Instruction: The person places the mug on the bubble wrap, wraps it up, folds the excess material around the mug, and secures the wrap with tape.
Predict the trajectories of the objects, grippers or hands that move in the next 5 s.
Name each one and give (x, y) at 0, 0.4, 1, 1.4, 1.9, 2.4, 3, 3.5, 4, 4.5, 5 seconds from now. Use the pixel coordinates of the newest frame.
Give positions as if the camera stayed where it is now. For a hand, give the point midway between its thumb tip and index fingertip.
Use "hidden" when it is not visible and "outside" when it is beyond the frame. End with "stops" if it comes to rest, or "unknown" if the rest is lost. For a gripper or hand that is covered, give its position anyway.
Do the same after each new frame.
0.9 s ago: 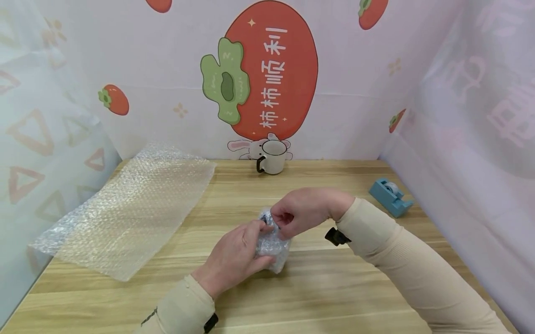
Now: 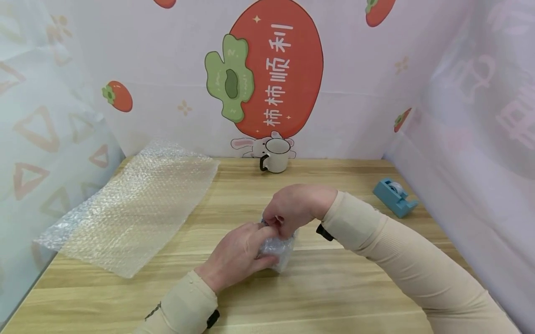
strip of clear tape: (277, 227) (280, 230) (280, 220) (278, 219) (279, 215) (280, 222) (278, 224) (277, 223) (277, 224) (277, 224) hidden
right hand: (279, 232) (281, 232) (278, 221) (277, 218) (276, 212) (281, 225) (279, 224) (280, 221) (278, 221) stops

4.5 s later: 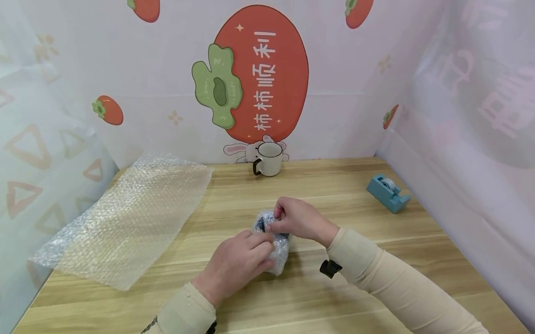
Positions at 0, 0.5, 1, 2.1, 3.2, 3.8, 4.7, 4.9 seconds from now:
right hand: (269, 225) (266, 222) (264, 222) (265, 223) (267, 228) (265, 232) (270, 212) (279, 213)

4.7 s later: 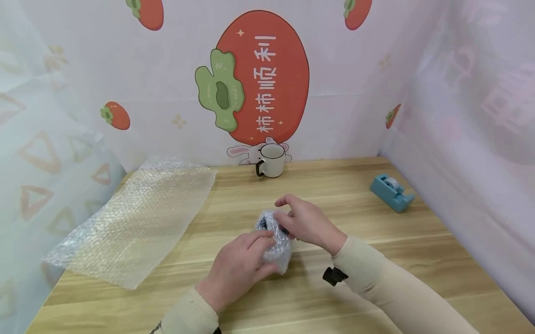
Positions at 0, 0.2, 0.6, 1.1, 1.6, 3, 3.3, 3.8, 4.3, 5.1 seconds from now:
bubble-wrapped dark mug: (275, 241) (276, 242) (274, 244) (275, 243) (267, 245) (302, 210) (312, 185) (313, 170) stops
left hand: (271, 256) (270, 254) (272, 246) (275, 246) (252, 252) (237, 276) (235, 277) (228, 278) (217, 269) (191, 252)
right hand: (272, 212) (281, 213) (270, 244) (269, 247) (262, 229) (289, 195) (305, 172) (309, 159) stops

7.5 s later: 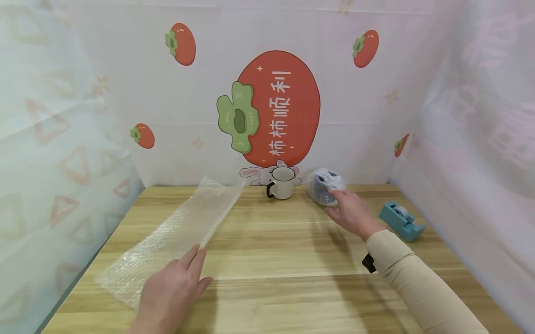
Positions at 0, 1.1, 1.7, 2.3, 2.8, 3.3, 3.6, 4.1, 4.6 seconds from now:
bubble wrap sheet: (176, 240) (217, 244) (236, 251) (253, 254) (267, 255) (276, 252) (281, 252) (282, 257) (281, 258)
left hand: (199, 264) (218, 303) (234, 318) (244, 324) (251, 319) (240, 295) (233, 296) (241, 329) (240, 333)
right hand: (325, 201) (313, 209) (311, 215) (319, 227) (332, 240) (343, 253) (349, 256) (352, 258) (353, 254)

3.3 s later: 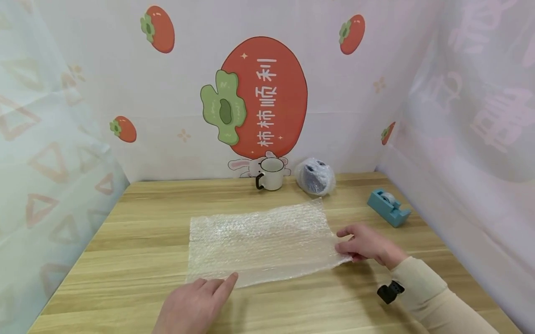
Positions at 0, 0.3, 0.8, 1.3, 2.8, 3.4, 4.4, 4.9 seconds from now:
left hand: (229, 290) (223, 290) (231, 323) stops
right hand: (332, 242) (338, 245) (341, 247) (342, 243) (272, 189) (262, 187) (254, 183) (249, 185)

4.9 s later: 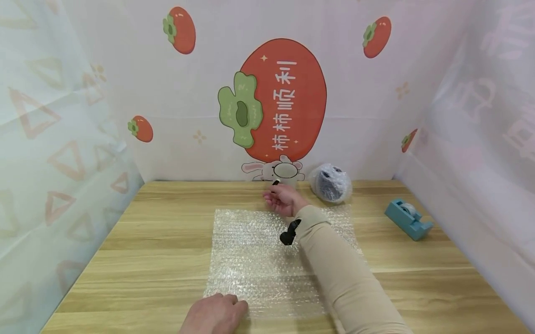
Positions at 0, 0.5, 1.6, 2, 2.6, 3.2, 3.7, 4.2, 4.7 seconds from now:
white mug with black handle: (285, 177) (285, 178) (282, 179) (287, 199) (291, 234) (288, 239) stops
left hand: outside (242, 333) (242, 333) outside outside outside (225, 322) (203, 292) (208, 262)
right hand: (263, 189) (268, 192) (281, 194) (293, 217) (297, 254) (296, 261) stops

